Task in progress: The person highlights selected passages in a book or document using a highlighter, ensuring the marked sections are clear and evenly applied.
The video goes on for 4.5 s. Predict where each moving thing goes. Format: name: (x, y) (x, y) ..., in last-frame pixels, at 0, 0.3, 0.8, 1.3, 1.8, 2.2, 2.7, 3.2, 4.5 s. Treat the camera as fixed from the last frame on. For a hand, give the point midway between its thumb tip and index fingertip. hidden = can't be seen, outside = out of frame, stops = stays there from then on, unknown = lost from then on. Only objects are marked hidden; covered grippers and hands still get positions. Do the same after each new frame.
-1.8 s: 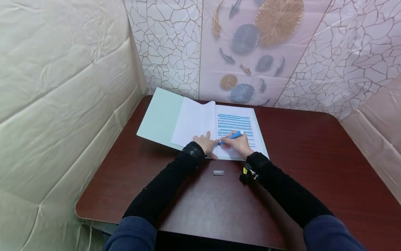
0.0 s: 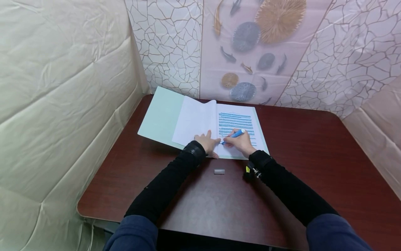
blue highlighter: (234, 136) (236, 136) (237, 136) (239, 136) (239, 136) (239, 136) (241, 137) (242, 137) (251, 132)
right hand: (230, 139) (231, 139) (232, 139) (234, 139) (234, 139) (235, 139) (236, 139) (237, 139) (244, 132)

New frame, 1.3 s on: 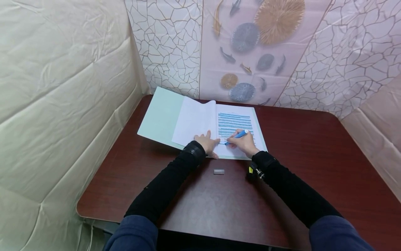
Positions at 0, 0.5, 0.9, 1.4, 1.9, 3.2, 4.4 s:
blue highlighter: (238, 137) (238, 136) (239, 137) (240, 137) (241, 138) (250, 132) (261, 129)
right hand: (233, 140) (234, 140) (234, 140) (236, 140) (236, 139) (244, 132) (255, 127)

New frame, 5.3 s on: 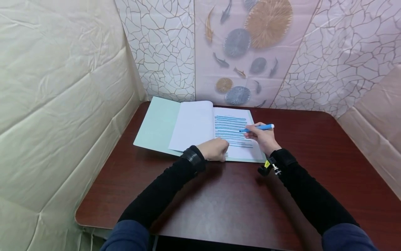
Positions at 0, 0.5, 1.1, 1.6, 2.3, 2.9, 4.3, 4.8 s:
blue highlighter: (258, 128) (256, 127) (251, 128) (248, 130) (245, 130) (245, 130) (250, 126) (243, 130)
clear highlighter cap: (226, 155) (223, 139) (223, 135) (224, 135) (227, 134) (230, 134) (234, 132) (227, 130)
left hand: (228, 156) (226, 140) (226, 138) (227, 138) (231, 136) (233, 136) (237, 135) (233, 132)
right hand: (252, 127) (251, 122) (247, 124) (243, 127) (241, 128) (242, 128) (245, 127) (249, 126)

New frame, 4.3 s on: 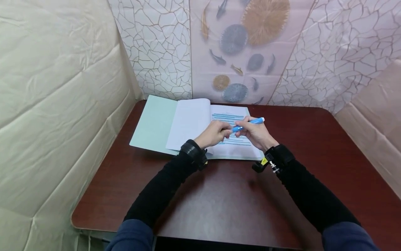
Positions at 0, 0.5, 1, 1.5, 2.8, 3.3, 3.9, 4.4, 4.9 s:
blue highlighter: (247, 125) (240, 128) (237, 132) (265, 117) (278, 134) stops
clear highlighter cap: (231, 130) (225, 129) (226, 128) (260, 109) (273, 126) stops
left hand: (235, 133) (231, 130) (229, 128) (223, 130) (219, 130) (218, 131) (219, 129) (212, 124) (205, 118)
right hand: (243, 125) (247, 124) (244, 133) (269, 121) (281, 136) (280, 134) (259, 131) (219, 143) (206, 146)

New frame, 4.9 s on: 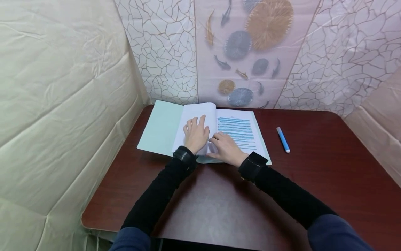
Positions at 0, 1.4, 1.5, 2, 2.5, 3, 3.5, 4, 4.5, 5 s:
white printed page with a highlighted top paragraph: (196, 129) (215, 121) (216, 122) (222, 130) (232, 130) (234, 132) (236, 134) stops
left hand: (210, 121) (203, 114) (203, 114) (205, 115) (204, 116) (203, 117) (195, 118) (173, 117) (166, 118) (166, 110)
right hand: (211, 149) (217, 139) (220, 139) (236, 134) (257, 124) (264, 129) (266, 138) (266, 141) (265, 145) (265, 147)

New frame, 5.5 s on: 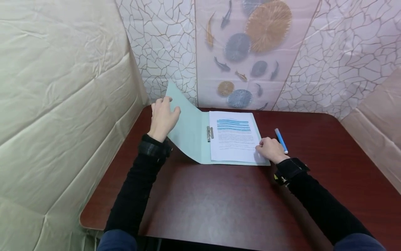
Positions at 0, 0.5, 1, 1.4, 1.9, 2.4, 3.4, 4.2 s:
light green folder: (208, 131) (217, 133) (226, 133) (229, 126) (235, 126) (236, 131) (235, 136) (235, 138)
left hand: (179, 103) (189, 90) (212, 102) (227, 118) (231, 134) (233, 141) (234, 148) (234, 151)
right hand: (264, 148) (265, 145) (265, 142) stops

